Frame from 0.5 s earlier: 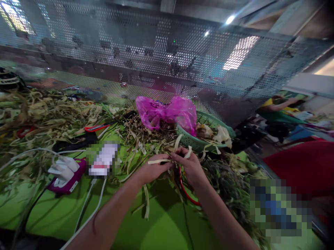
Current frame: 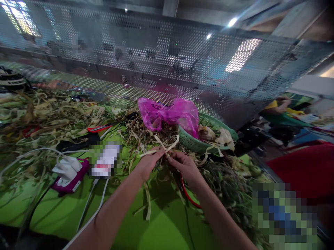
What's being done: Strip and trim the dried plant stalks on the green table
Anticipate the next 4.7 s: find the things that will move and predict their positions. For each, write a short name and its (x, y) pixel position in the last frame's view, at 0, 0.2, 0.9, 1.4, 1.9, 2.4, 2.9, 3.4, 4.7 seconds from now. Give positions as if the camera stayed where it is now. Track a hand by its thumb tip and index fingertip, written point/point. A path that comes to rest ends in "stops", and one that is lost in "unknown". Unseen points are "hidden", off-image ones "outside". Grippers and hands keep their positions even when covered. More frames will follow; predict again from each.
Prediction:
dried plant stalk with pale leaf strips: (166, 153) (165, 153) (168, 156) (171, 158) (164, 153) (163, 153) (167, 155) (166, 159) (171, 156)
left hand: (166, 149)/(167, 151) (164, 147)/(165, 153) (167, 150)/(168, 155) (172, 157)/(170, 159) (163, 151)/(163, 152) (164, 150)/(163, 152) (167, 154)/(165, 157) unknown
right hand: (169, 157)/(172, 162) (169, 158)/(171, 164) (174, 155)/(172, 153) (174, 153)/(172, 154) (163, 162)/(166, 170) (168, 160)/(169, 165) (176, 153)/(175, 161) (169, 164)/(166, 163) (173, 154)/(176, 156)

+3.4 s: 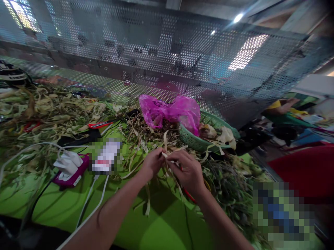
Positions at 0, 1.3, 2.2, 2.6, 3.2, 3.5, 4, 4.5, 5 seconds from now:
right hand: (170, 161)/(167, 160) (174, 151)/(176, 153) (171, 158)/(167, 156) (171, 155)/(170, 155) (181, 148)/(179, 148) (172, 155)/(171, 156) (170, 158)/(168, 161) (170, 157)/(168, 159) (169, 159)/(166, 160)

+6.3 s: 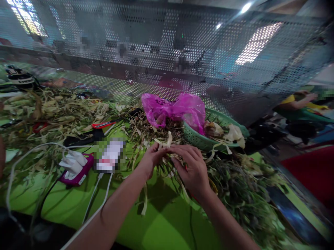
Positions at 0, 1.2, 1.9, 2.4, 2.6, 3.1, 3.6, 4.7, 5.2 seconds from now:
dried plant stalk with pale leaf strips: (166, 149) (164, 151) (171, 152) (174, 152) (176, 154) (178, 155) (178, 161) (171, 153) (168, 150)
left hand: (171, 149)/(168, 148) (164, 144)/(163, 146) (173, 149)/(170, 155) (174, 151)/(171, 155) (176, 153)/(176, 156) (175, 158)/(177, 161) (179, 171)/(178, 174) (173, 151)/(172, 150) (171, 148)/(170, 150)
right hand: (173, 157)/(168, 150) (171, 165)/(169, 166) (177, 151)/(179, 154) (177, 152)/(176, 151) (178, 152)/(178, 153) (182, 150)/(185, 155) (177, 153)/(178, 154) (182, 149)/(183, 148) (172, 155)/(174, 159)

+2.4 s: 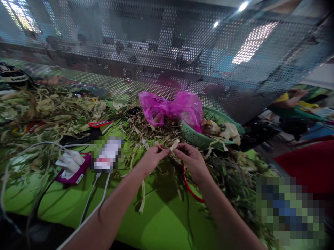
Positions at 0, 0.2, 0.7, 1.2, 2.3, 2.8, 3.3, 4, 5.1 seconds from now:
dried plant stalk with pale leaf strips: (172, 150) (173, 151) (175, 152) (176, 159) (169, 150) (166, 148) (169, 148) (171, 150) (167, 149)
left hand: (171, 149)/(169, 153) (174, 151)/(173, 154) (173, 156)/(175, 159) (176, 168)/(175, 171) (171, 148)/(169, 148) (169, 146)/(168, 147) (171, 151)/(169, 143) (172, 153)/(172, 148) (169, 147)/(166, 150)
right hand: (175, 149)/(174, 148) (175, 149)/(175, 151) (179, 147)/(182, 152) (175, 151)/(176, 152) (179, 147)/(181, 145) (170, 153)/(172, 157) (172, 150)/(171, 147) (171, 151)/(171, 152) (172, 151)/(172, 148)

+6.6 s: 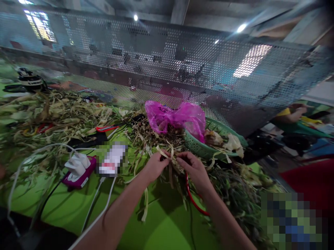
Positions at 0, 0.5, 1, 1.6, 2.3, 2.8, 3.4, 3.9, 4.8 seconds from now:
dried plant stalk with pale leaf strips: (172, 159) (175, 162) (171, 159) (168, 155) (169, 156) (170, 160) (174, 162) (172, 168) (167, 158)
left hand: (173, 159)/(172, 159) (178, 165)/(177, 162) (174, 158)/(169, 158) (168, 151)/(168, 152) (172, 156)/(169, 157) (175, 161)/(171, 163) (175, 163)/(175, 165) unknown
right hand: (177, 159)/(177, 158) (178, 159)/(178, 159) (174, 161)/(175, 163) (171, 163)/(172, 165) (176, 160)/(175, 155) (175, 160)/(175, 160) (178, 158)/(177, 157) (173, 165)/(170, 163) (173, 166)/(167, 160)

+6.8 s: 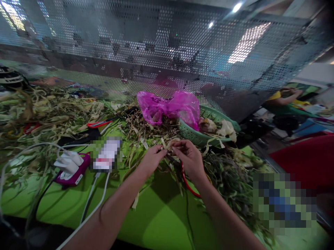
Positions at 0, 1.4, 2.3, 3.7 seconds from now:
dried plant stalk with pale leaf strips: (169, 149) (168, 155) (164, 155) (162, 151)
left hand: (168, 150)/(169, 154) (165, 162)/(166, 158) (168, 160)/(165, 159) (164, 146)/(160, 146)
right hand: (173, 148)/(175, 146) (170, 156)/(172, 159) (168, 155)/(165, 155) (162, 157)/(162, 156)

